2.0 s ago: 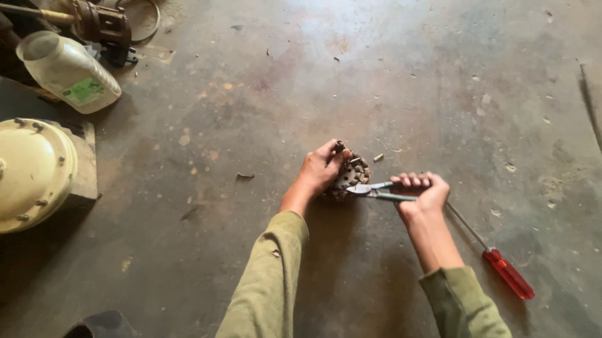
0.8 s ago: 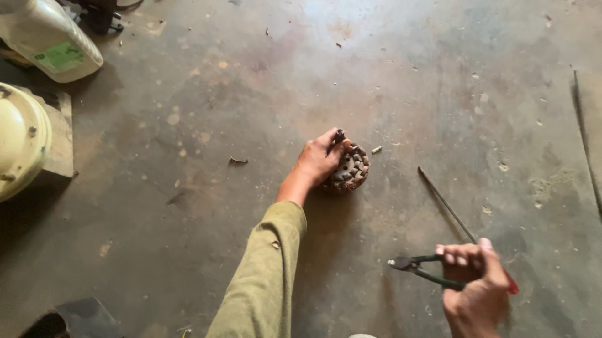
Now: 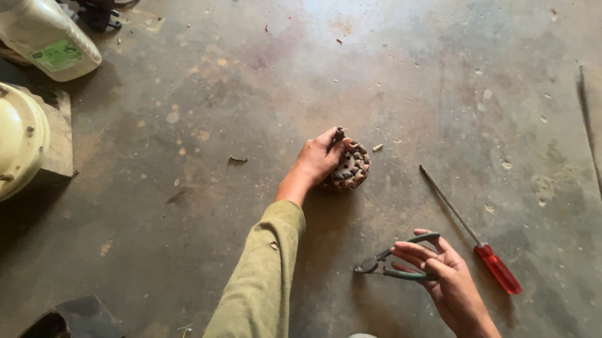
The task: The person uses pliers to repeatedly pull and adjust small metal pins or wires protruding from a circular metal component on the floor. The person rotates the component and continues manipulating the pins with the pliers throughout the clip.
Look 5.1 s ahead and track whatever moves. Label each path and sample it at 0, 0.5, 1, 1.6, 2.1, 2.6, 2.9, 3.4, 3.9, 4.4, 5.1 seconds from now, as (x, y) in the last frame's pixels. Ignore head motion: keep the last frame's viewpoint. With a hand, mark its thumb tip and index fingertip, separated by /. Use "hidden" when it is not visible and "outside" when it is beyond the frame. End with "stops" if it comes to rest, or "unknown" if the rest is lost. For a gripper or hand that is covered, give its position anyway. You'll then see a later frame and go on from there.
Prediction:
green-handled cutting pliers: (390, 263) (392, 198) (382, 161) (372, 159) (370, 160) (379, 180) (391, 187) (381, 195) (380, 198) (378, 196) (367, 191)
round motor stator with shaft: (347, 166) (348, 165) (345, 168) (343, 170) (316, 163) stops
left hand: (346, 140)/(343, 136) (348, 143)/(345, 132) (351, 145)/(351, 133) (352, 146)/(349, 134) (354, 133)/(355, 102) (381, 138)/(388, 117) (399, 141)/(406, 125) (386, 155)/(390, 143) (381, 163)/(382, 151) (377, 164)/(380, 155) (349, 171)/(357, 136)
right hand: (426, 262)/(416, 235) (423, 218)/(411, 161) (416, 159)/(394, 108) (394, 151)/(368, 100) (399, 152)/(375, 111) (405, 174)/(378, 129) (426, 188)/(410, 147) (417, 196)/(407, 180) (414, 195)/(398, 178) (423, 189)/(394, 175) (376, 194)/(359, 133)

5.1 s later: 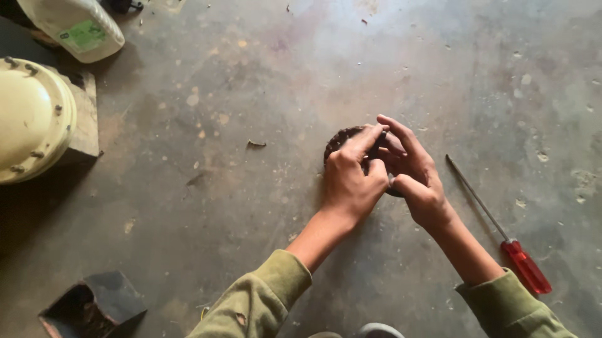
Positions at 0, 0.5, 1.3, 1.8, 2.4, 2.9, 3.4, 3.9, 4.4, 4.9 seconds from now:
green-handled cutting pliers: (388, 180) (385, 174) (376, 170) (375, 164) (386, 154) (389, 155) (396, 156) (396, 155) (385, 151) (386, 151)
round motor stator with shaft: (342, 146) (342, 146) (366, 150) (361, 152) stops
left hand: (370, 158)/(381, 122) (369, 170)/(382, 122) (366, 158)/(363, 120) (351, 147)/(356, 127) (368, 129)/(375, 118) (371, 131)/(373, 115) (371, 130)/(375, 107) (373, 131)/(378, 120) (374, 127)/(379, 115) (373, 127)/(378, 115)
right hand: (398, 183)/(382, 119) (393, 181)/(379, 135) (396, 175)/(374, 136) (402, 170)/(377, 125) (419, 158)/(401, 103) (428, 150)/(410, 113) (435, 160)/(415, 109) (439, 154)/(416, 108) (420, 154)/(399, 105) (424, 147)/(397, 104)

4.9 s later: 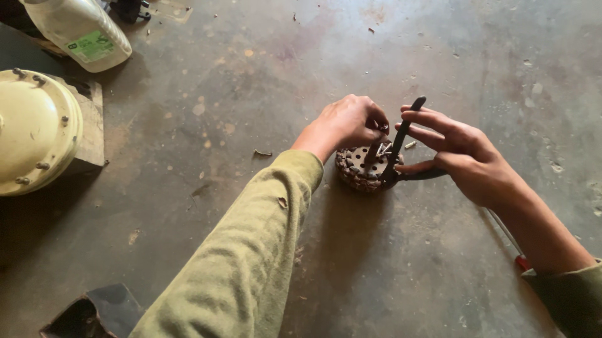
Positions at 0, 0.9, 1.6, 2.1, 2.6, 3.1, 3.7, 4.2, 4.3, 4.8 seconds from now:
green-handled cutting pliers: (395, 161) (390, 158) (385, 155) (382, 155) (381, 154) (368, 155) (378, 128) (366, 132) (366, 131) (383, 124)
round motor stator with shaft: (367, 164) (366, 166) (366, 167) (366, 167) (367, 167) (355, 167) (364, 186) stops
left hand: (381, 137)/(386, 124) (384, 137)/(386, 121) (381, 130)/(381, 122) (377, 133)/(378, 123) (378, 133)/(375, 125) (357, 140)/(363, 122) (410, 159)/(372, 115) (404, 147)/(374, 120) (404, 144)/(376, 120) (390, 129)/(375, 117)
right hand: (435, 158)/(406, 113) (412, 132)/(399, 102) (402, 113)/(395, 102) (380, 123)/(387, 106) (380, 117)/(379, 109) (361, 123)/(363, 121) (362, 111)/(358, 114) (353, 112)/(348, 121) (355, 110)/(350, 123) (369, 98)/(366, 129)

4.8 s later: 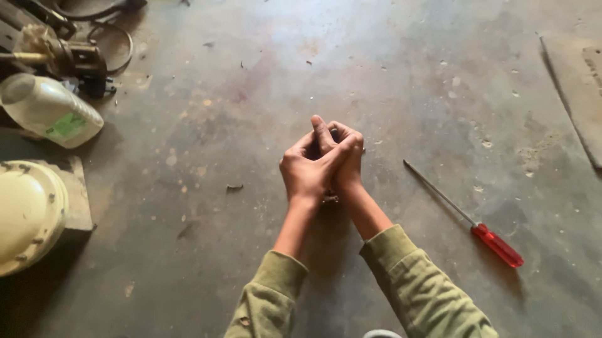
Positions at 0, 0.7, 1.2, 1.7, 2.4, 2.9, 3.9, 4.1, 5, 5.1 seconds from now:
green-handled cutting pliers: (333, 139) (346, 167) (355, 185) (374, 189) (363, 173) (355, 177) (414, 260) (413, 289) (352, 270) (350, 285)
round motor stator with shaft: (329, 196) (340, 169) (335, 180) (342, 181) (339, 181) (338, 174) stops
left hand: (338, 142)/(327, 134) (339, 151)/(331, 149) (339, 154)/(330, 154) (345, 156)/(334, 155) (337, 154)/(335, 154) (361, 141)/(353, 134) (387, 244)/(384, 224) (381, 301)/(379, 260) (327, 282)/(304, 286) (323, 282)/(300, 288)
right hand: (316, 120)/(320, 146) (330, 182)/(333, 193) (394, 140)/(381, 160) (401, 158)/(389, 180) (384, 157)/(370, 160) (373, 160)/(366, 164) (467, 262)/(473, 272) (495, 276)/(512, 290) (403, 280)/(405, 281) (414, 283)/(415, 288)

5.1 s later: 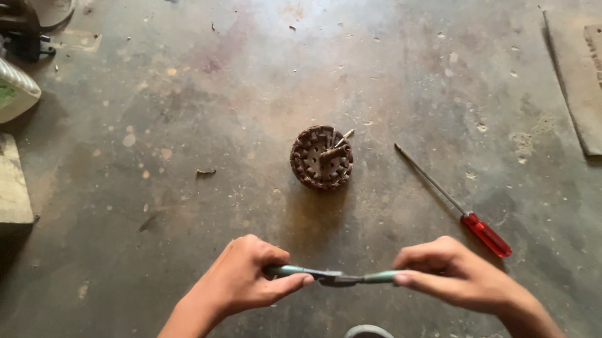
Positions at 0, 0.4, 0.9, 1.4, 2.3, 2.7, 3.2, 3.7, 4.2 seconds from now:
green-handled cutting pliers: (334, 278) (343, 208) (344, 200) (343, 198) (333, 200) (335, 185) (342, 175) (326, 190) (366, 171)
left hand: (305, 276)/(280, 282) (312, 234)/(305, 232) (369, 149)/(356, 147) (369, 153)/(364, 148) (342, 162)/(336, 162) (330, 154)/(335, 144) (329, 163)/(337, 143) (332, 124)/(321, 117) (335, 129)/(328, 126)
right hand: (401, 275)/(401, 280) (385, 233)/(390, 249) (360, 221)/(370, 250) (354, 214)/(369, 239) (349, 204)/(357, 202) (335, 162)/(333, 144) (365, 116)/(366, 144) (305, 229)/(324, 239) (426, 134)/(417, 154)

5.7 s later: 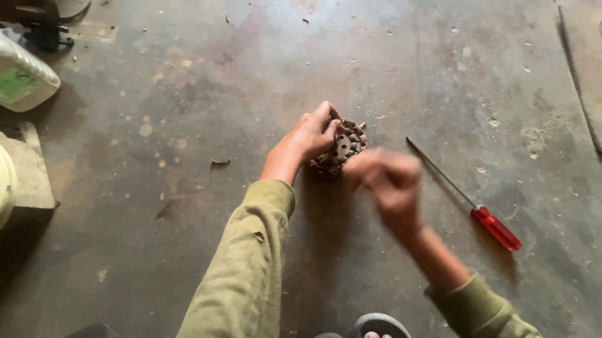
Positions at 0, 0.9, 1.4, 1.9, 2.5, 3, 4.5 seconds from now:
green-handled cutting pliers: hidden (396, 259) (401, 201) (366, 149) (355, 149) (362, 140) (378, 142)
left hand: (336, 122)/(333, 119) (339, 121)/(331, 112) (339, 121)/(330, 110) (346, 116)/(337, 107) (348, 126)/(343, 105) (348, 115)/(338, 106) (354, 114)/(347, 107)
right hand: (363, 165)/(365, 183) (398, 270)/(406, 265) (432, 169)/(402, 164) (398, 164)/(386, 79) (394, 144)/(359, 117) (384, 137)/(358, 97) (414, 91)/(414, 113)

